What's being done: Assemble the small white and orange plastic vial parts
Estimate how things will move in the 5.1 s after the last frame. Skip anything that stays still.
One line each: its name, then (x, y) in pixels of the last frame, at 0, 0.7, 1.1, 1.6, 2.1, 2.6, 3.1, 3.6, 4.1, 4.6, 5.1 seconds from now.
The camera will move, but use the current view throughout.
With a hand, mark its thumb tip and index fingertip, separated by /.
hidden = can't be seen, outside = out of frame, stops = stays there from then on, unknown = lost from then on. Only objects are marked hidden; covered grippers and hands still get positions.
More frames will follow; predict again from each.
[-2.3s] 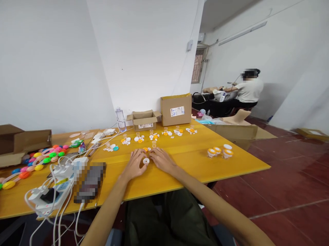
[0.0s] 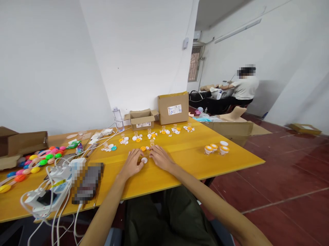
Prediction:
right hand: (150, 156)/(148, 157) (148, 158)/(147, 160) (147, 159)/(147, 162) (147, 159)/(147, 162) (153, 151)/(150, 153) (156, 152)/(154, 154) (152, 155)/(152, 158) (146, 160)/(146, 162) stops

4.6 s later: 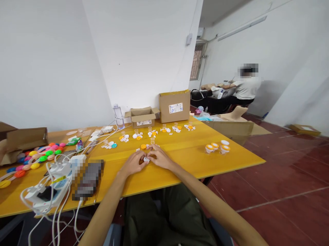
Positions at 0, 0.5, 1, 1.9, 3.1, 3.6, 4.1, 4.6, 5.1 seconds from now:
right hand: (147, 159)/(146, 160) (146, 159)/(146, 161) (147, 159)/(146, 161) (147, 159)/(146, 161) (153, 150)/(150, 152) (158, 148)/(155, 148) (150, 154)/(147, 152) (144, 162)/(143, 159) (145, 163)/(145, 159)

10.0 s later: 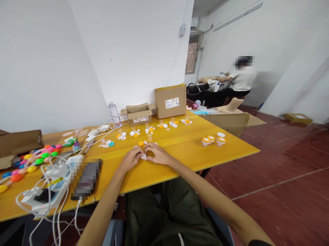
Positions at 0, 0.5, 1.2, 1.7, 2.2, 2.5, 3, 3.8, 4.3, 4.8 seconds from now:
right hand: (143, 160)/(142, 156) (143, 161)/(142, 156) (149, 157)/(142, 157) (149, 155)/(142, 156) stops

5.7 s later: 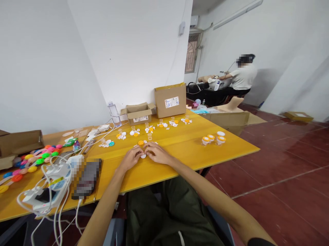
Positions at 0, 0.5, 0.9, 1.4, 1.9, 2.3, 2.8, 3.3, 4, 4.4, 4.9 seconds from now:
left hand: (144, 153)/(144, 157) (143, 153)/(143, 157) (141, 152)/(141, 154) (136, 154)/(138, 151) (144, 159)/(141, 157) stops
right hand: (147, 154)/(143, 157) (148, 150)/(144, 152) (149, 149)/(146, 150) (145, 151)/(144, 151) (144, 150)/(142, 151) (144, 154)/(143, 155) stops

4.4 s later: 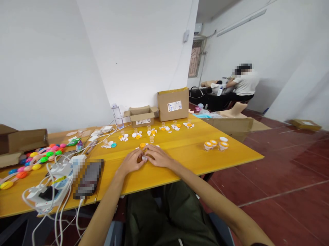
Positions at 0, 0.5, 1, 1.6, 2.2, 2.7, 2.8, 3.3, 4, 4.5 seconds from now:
right hand: (146, 157)/(144, 159) (144, 157)/(144, 159) (144, 157)/(144, 160) (144, 157)/(144, 160) (156, 143)/(154, 143) (155, 147)/(154, 148) (154, 147)/(153, 149) (152, 148)/(152, 149) (145, 149)/(143, 147) (143, 147)/(142, 148)

